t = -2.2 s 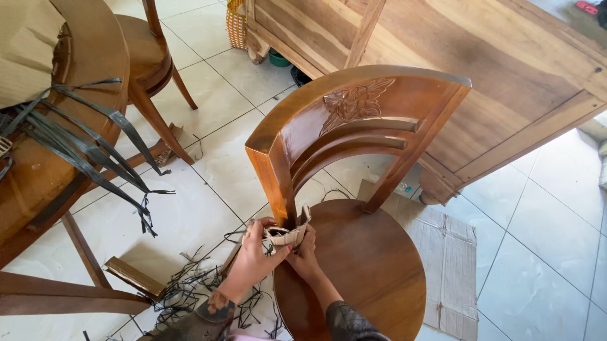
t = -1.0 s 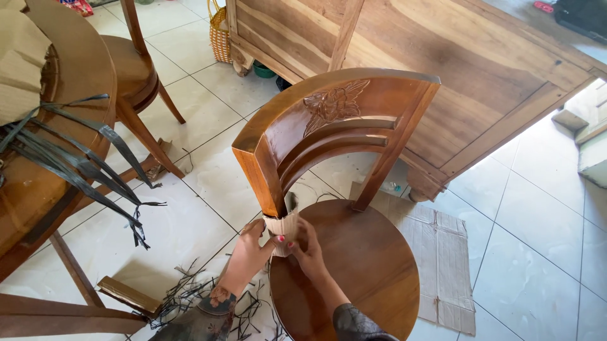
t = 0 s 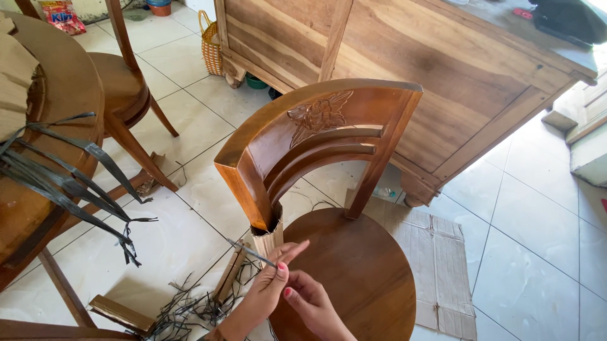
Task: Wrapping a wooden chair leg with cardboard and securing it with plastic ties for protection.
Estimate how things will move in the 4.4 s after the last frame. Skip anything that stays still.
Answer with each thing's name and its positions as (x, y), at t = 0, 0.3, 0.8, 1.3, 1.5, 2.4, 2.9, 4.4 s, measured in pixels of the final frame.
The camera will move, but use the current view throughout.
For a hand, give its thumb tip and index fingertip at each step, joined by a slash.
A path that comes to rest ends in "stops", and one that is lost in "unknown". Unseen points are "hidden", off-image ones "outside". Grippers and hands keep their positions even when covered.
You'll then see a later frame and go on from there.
corrugated cardboard sleeve: (268, 242) (268, 242) (268, 242) (271, 252) (268, 244) (275, 260) stops
dark plastic tie: (254, 254) (348, 271) (277, 224) (246, 251) (252, 265) (269, 268) (249, 263) (259, 259)
left hand: (286, 263)/(307, 245) (274, 290)/(280, 288) (254, 232)/(260, 218) (245, 267)/(245, 266) (257, 269)/(255, 269) (280, 264)/(285, 260) (268, 253)/(267, 245) (223, 249)/(224, 250)
right hand: (284, 292)/(277, 284) (353, 253)/(345, 254) (282, 215)/(274, 216) (266, 250)/(280, 225) (262, 242)/(281, 221) (294, 264)/(288, 252) (286, 266)/(277, 257) (285, 256)/(287, 261)

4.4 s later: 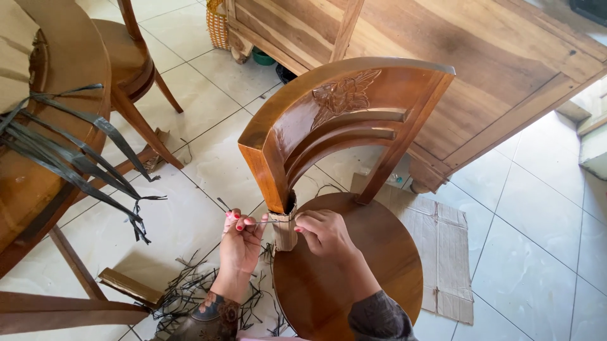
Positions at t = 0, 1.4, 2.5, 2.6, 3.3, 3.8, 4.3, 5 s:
dark plastic tie: (277, 221) (288, 222) (292, 226) (292, 226) (307, 202) stops
left hand: (233, 214)/(234, 214) (286, 229)/(286, 227) (287, 236)/(270, 209) (287, 236)/(271, 211) (277, 233)/(258, 234) (270, 340)/(263, 328) outside outside
right hand: (297, 222)/(298, 228) (300, 235)/(296, 229) (298, 233)/(295, 227) (298, 235)/(295, 228) (323, 277)/(313, 270) outside outside (260, 327)/(255, 324)

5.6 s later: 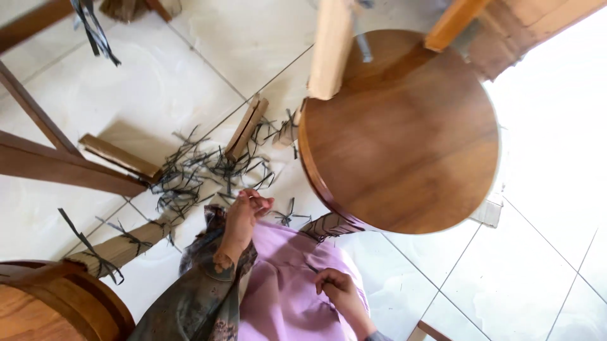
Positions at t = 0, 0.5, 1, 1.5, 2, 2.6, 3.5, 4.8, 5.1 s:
wooden chair with carved back and round seat: (396, 104) (415, 108) (424, 97) (392, 83) (380, 90) (482, 197) stops
dark plastic tie: (311, 268) (327, 221) (349, 228) (358, 236) (343, 212) (310, 161) (355, 247) (348, 226) (346, 227)
left hand: (243, 192)/(257, 197) (299, 174)/(304, 170) (312, 158)/(329, 162) (309, 184)/(324, 185) (320, 204)/(332, 207) (292, 132)/(306, 132) (351, 230)/(359, 226) stops
right hand: (323, 287)/(313, 281) (353, 206)/(342, 202) (367, 220)/(361, 219) (375, 220)/(370, 218) (406, 226)/(399, 244) (346, 160)/(340, 147) (349, 257)/(352, 255) (366, 239)/(367, 236) (370, 240)/(365, 234)

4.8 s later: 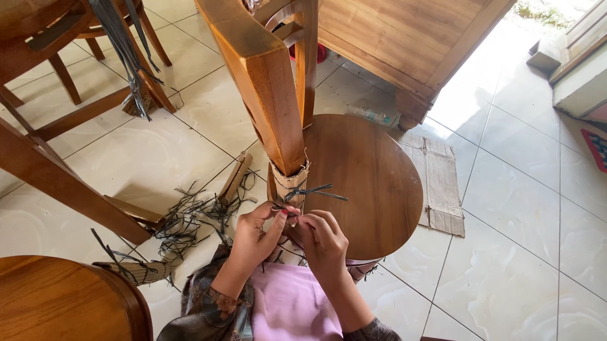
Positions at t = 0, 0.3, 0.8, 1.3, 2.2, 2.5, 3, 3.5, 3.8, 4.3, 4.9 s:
dark plastic tie: (286, 212) (287, 216) (297, 218) (286, 224) (301, 225) (286, 220) (288, 222) (296, 224) (302, 222) (302, 218) (290, 211)
left hand: (286, 215)/(293, 210) (287, 216)/(291, 211) (280, 218)/(290, 211) (282, 217)/(292, 220) (283, 235)/(295, 230) (272, 217)/(273, 220) (263, 210)/(258, 214) (288, 220)/(292, 227) (295, 222)/(297, 229) (295, 219)/(299, 215) (282, 206)/(287, 208)
right hand: (302, 222)/(302, 218) (311, 228)/(303, 220) (336, 236)/(328, 223) (295, 224)/(297, 223) (311, 215)/(300, 226) (305, 227)/(301, 225) (308, 224)/(312, 230) (309, 217)/(314, 224) (309, 230)/(308, 235) (297, 236)/(296, 235) (304, 220)/(295, 215)

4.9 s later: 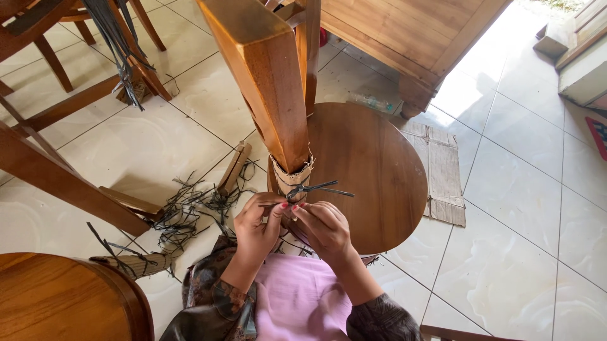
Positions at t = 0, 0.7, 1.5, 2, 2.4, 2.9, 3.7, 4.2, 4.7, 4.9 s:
wooden chair with carved back and round seat: (330, 140) (330, 140) (330, 140) (330, 140) (343, 151) (343, 148) (322, 149) (321, 147) (326, 152) (339, 127)
dark plastic tie: (290, 207) (289, 211) (290, 207) (294, 207) (298, 174) stops
dark plastic tie: hidden hidden hidden hidden hidden hidden hidden (227, 258) (271, 266) (275, 249)
left hand: (282, 200)/(287, 203) (285, 215)/(264, 192) (283, 216)/(262, 192) (269, 200)/(255, 193) (295, 219)/(276, 205) (294, 199)/(273, 183) (261, 236)/(261, 232) (249, 245)/(241, 242) (275, 249)/(279, 244) (282, 250)/(287, 249)
right hand: (305, 216)/(294, 210) (301, 210)/(292, 206) (296, 214)/(294, 216) (320, 212)/(323, 201) (324, 249)/(335, 226) (316, 227)/(326, 208) (313, 235)/(333, 205) (325, 235)/(342, 204) (324, 240)/(337, 205) (301, 267)/(304, 225)

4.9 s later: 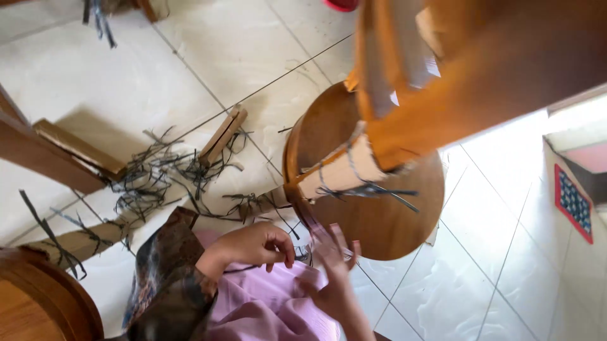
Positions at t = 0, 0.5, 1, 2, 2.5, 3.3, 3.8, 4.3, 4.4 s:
dark plastic tie: (275, 258) (347, 228) (323, 209) (327, 223) (333, 221) (321, 220) (311, 231) (317, 221) (322, 218)
left hand: (282, 261)/(288, 261) (299, 245)/(307, 229) (337, 214)/(343, 173) (323, 222)/(323, 220) (316, 223)/(327, 214) (316, 208)/(320, 206) (309, 234)/(316, 233) (296, 211)/(307, 223) (306, 217)/(315, 229)
right hand: (296, 279)/(314, 240) (418, 231)/(400, 231) (340, 188)/(334, 172) (333, 232)/(331, 231) (342, 241)/(346, 225) (325, 229)/(320, 225) (331, 235)/(322, 234) (347, 195)/(345, 195) (348, 193)/(345, 193)

